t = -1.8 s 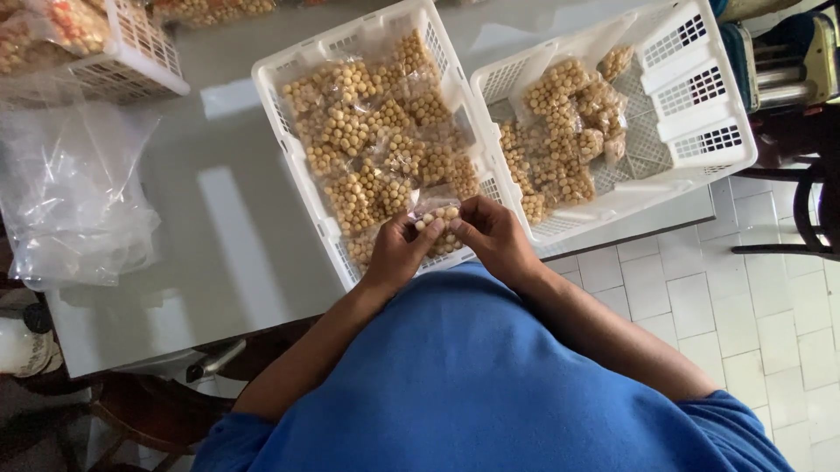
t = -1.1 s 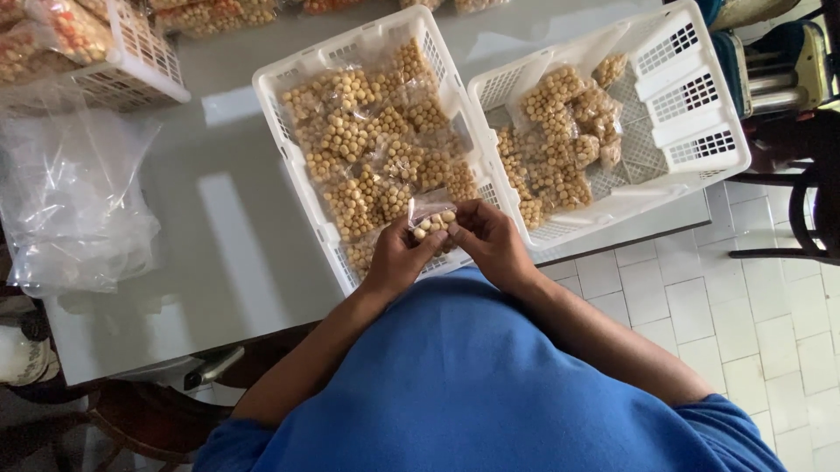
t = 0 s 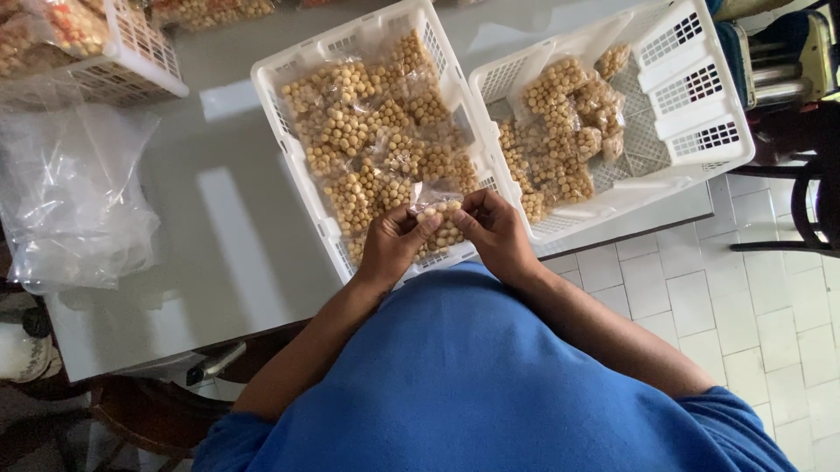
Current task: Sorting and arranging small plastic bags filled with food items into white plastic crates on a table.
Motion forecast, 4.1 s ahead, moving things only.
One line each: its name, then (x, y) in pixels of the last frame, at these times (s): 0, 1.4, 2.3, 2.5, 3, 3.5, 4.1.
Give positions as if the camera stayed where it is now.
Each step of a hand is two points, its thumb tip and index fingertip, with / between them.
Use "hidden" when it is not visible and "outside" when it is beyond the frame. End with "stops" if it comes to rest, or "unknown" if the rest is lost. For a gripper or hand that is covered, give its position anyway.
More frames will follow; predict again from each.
small clear bag of round snacks: hidden hidden hidden hidden (577, 180) (554, 143) (448, 193)
left hand: (438, 220)/(431, 231) (443, 226)/(434, 221) (408, 208)/(395, 171) (424, 245)/(433, 224) (421, 243)/(435, 218) (446, 224)/(439, 188) (440, 202)/(439, 207)
right hand: (457, 211)/(462, 210) (437, 220)/(453, 215) (506, 208)/(502, 196) (546, 190)/(542, 183) (571, 186)/(582, 183) (552, 156)/(569, 128) (465, 207)/(464, 203)

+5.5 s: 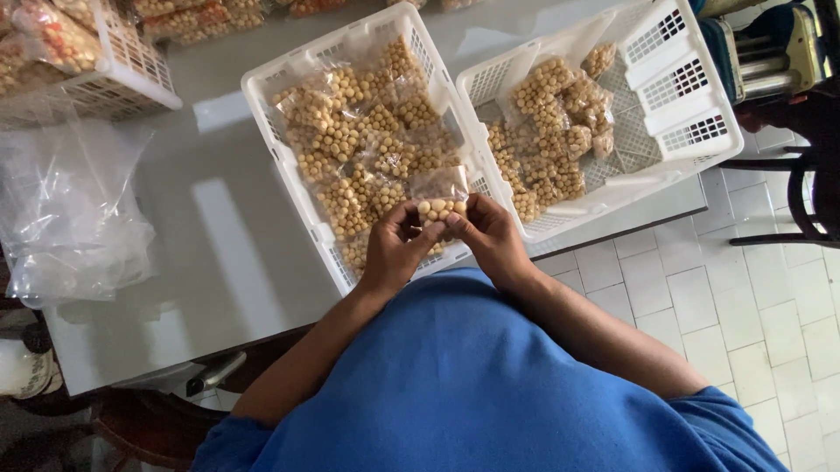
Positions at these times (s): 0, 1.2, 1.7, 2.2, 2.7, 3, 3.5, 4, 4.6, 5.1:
small clear bag of round snacks: (440, 201) (421, 114) stops
small clear bag of round snacks: (577, 140) (577, 140) (577, 140) (591, 94) (596, 69) (518, 118) (477, 171) (458, 189) (455, 204) (455, 204)
small clear bag of round snacks: hidden hidden hidden hidden hidden (591, 79) (591, 79) (591, 79) (592, 87) (610, 36)
left hand: (449, 226)/(436, 220) (421, 133)/(380, 96) (443, 168)/(440, 133) (454, 189)/(432, 151) (457, 192)/(443, 159) (497, 168)/(487, 158) (479, 182)/(464, 173) (450, 195)/(433, 185) (458, 220)/(449, 207) (449, 215)/(446, 200)
right hand: (443, 214)/(448, 216) (510, 209)/(509, 201) (574, 176)/(579, 161) (578, 107)/(595, 97) (599, 75)/(609, 74) (518, 128)/(516, 112) (484, 185)/(475, 166) (490, 173)/(478, 165) (581, 112)/(586, 77) (601, 42)/(612, 47)

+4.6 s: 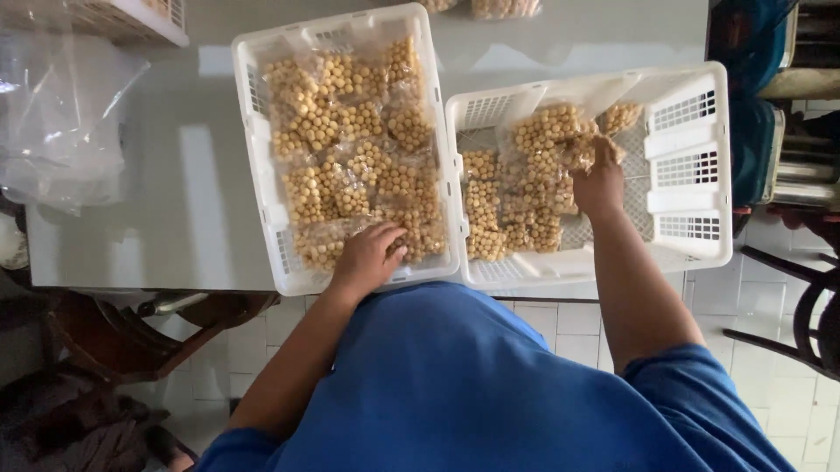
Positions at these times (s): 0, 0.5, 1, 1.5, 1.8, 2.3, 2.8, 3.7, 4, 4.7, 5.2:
small clear bag of round snacks: (592, 152) (604, 115) (421, 208) (406, 224) (404, 216) (344, 214) stops
small clear bag of round snacks: hidden hidden hidden hidden hidden hidden (519, 219) (458, 214) (420, 245) (413, 243) (410, 237)
left hand: (406, 248)/(405, 231) (393, 244)/(396, 227) (425, 222)/(428, 224) (387, 220)/(399, 222) (415, 232)/(409, 239) (357, 230)/(346, 223) (365, 243)/(351, 208) (427, 245)/(418, 222) (409, 229)/(419, 233) (404, 234)/(412, 230) (400, 221)/(401, 227)
right hand: (576, 172)/(594, 138) (599, 116)/(610, 124) (425, 229)/(431, 226) (415, 237)/(430, 244) (419, 226)/(425, 226) (463, 246)/(459, 222) (498, 233)/(497, 220) (454, 215)/(456, 225) (419, 262)/(433, 259) (424, 245)/(433, 250) (441, 244)/(435, 225)

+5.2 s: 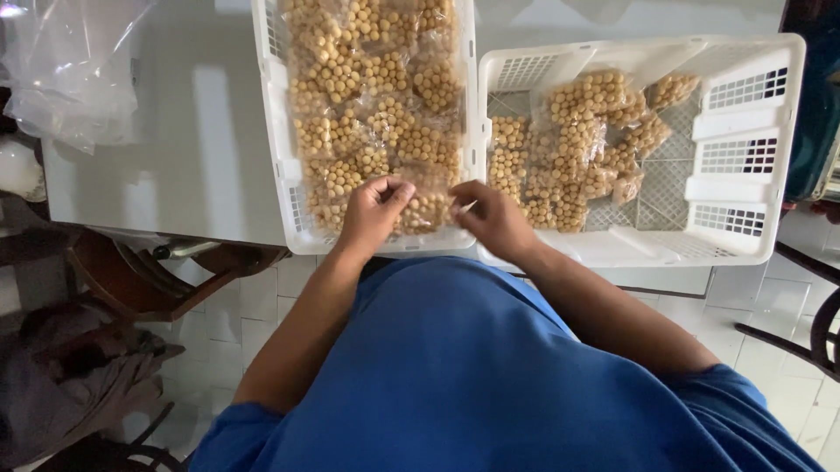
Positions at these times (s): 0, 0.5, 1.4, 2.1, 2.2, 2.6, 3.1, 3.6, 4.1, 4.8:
small clear bag of round snacks: (507, 167) (507, 167) (508, 151) (438, 177) (436, 178) (372, 151) (359, 154) stops
small clear bag of round snacks: (509, 132) (509, 132) (509, 132) (509, 132) (509, 132) (509, 132) (506, 122) (524, 142) (442, 192) (428, 198)
left hand: (415, 187)/(415, 193) (428, 214)/(430, 199) (449, 204)/(448, 185) (434, 184)/(426, 196) (436, 183)/(429, 195) (382, 153)/(350, 147) (395, 196)/(375, 146) (433, 209)/(428, 202) (443, 207)/(439, 196) (439, 200)/(423, 209)
right hand: (456, 215)/(451, 194) (504, 200)/(508, 166) (502, 155)/(503, 144) (455, 196)/(460, 180) (449, 196)/(452, 181) (509, 158)/(511, 146) (502, 166)/(494, 139) (518, 149)/(533, 137) (451, 208)/(454, 201) (456, 212)/(453, 201)

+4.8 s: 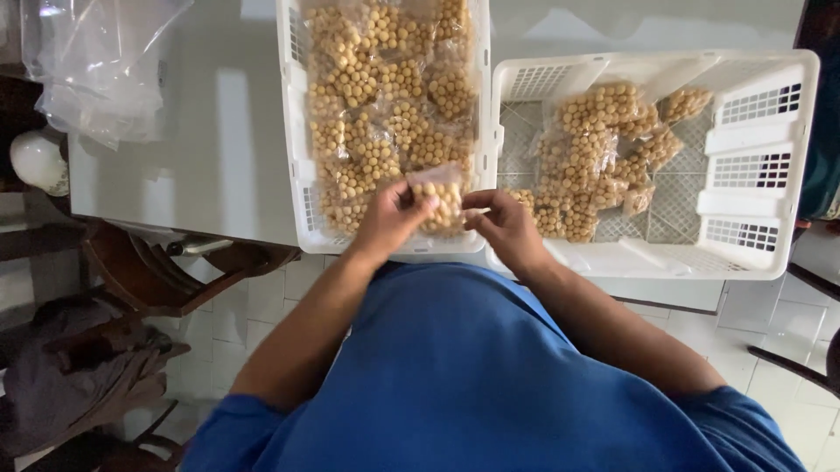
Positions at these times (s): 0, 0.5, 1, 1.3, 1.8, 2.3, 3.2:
small clear bag of round snacks: (438, 198) (445, 112) stops
small clear bag of round snacks: (520, 199) (520, 199) (514, 209) (518, 199) (474, 206) (446, 209) (451, 197)
left hand: (450, 199)/(434, 208) (409, 132)/(385, 111) (413, 197)/(409, 178) (413, 205)/(411, 190) (464, 223)/(462, 209) (450, 218)/(442, 217) (445, 195)/(439, 184)
right hand: (466, 213)/(463, 203) (526, 215)/(529, 196) (506, 234)/(516, 200) (509, 213)/(518, 197) (468, 206)/(473, 206) (449, 217)/(462, 188) (507, 179)/(503, 168)

